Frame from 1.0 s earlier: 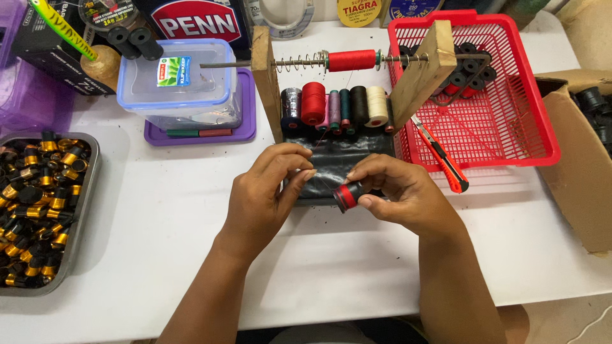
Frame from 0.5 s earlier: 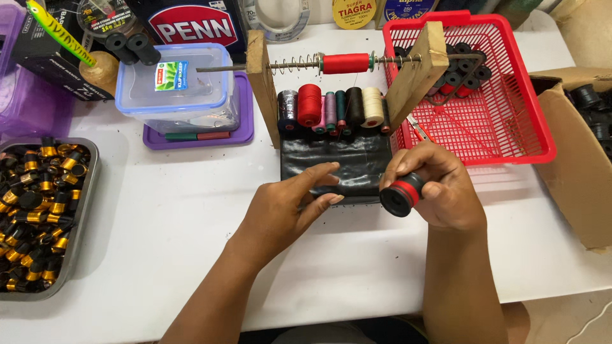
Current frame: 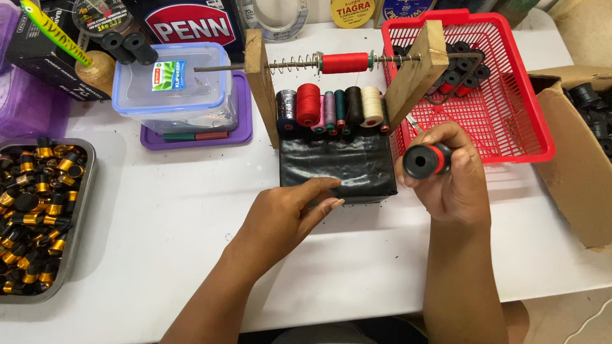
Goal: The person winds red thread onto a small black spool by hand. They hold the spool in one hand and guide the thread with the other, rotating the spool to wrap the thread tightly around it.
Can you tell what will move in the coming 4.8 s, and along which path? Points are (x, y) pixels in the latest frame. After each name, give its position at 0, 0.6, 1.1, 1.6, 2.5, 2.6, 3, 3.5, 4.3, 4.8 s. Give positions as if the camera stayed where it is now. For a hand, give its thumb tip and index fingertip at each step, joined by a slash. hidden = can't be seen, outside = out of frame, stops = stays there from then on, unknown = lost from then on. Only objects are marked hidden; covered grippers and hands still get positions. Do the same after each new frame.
small black spool with red thread: (427, 161) (402, 144) (364, 154) (343, 177) (344, 190) (344, 191) (348, 192) (368, 194) (400, 143) (395, 135)
left hand: (333, 204)/(336, 185) (342, 215)/(348, 207) (331, 208)/(337, 205) (309, 186)/(313, 186) (305, 174)/(308, 172) (305, 174)/(308, 171) (308, 174)/(312, 173) (312, 174)/(315, 173) (323, 216)/(326, 209) (315, 211)/(318, 210)
right hand: (459, 155)/(428, 144) (423, 141)/(412, 133) (371, 160)/(374, 141) (350, 186)/(350, 163) (349, 197)/(343, 175) (351, 195)/(345, 176) (357, 195)/(351, 180) (386, 192)/(377, 176) (422, 146)/(415, 136) (417, 138)/(413, 129)

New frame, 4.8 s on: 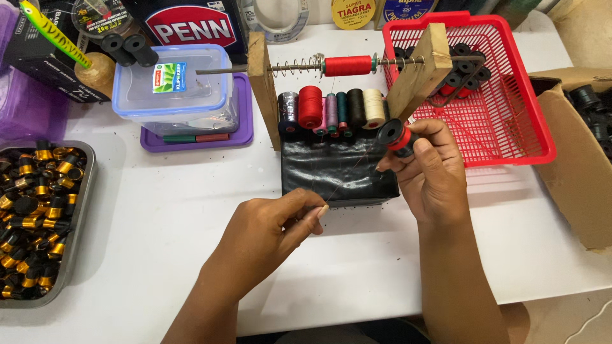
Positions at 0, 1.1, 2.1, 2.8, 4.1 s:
small black spool with red thread: (398, 138) (350, 166) (345, 176) (338, 187) (333, 196)
left hand: (318, 214)/(321, 213) (310, 204)/(312, 207) (306, 200)/(307, 205) (288, 185)/(293, 186) (294, 170)/(298, 168)
right hand: (420, 141)/(415, 132) (362, 172)/(361, 156) (356, 181)/(353, 165) (347, 200)/(339, 178) (345, 207)/(333, 189)

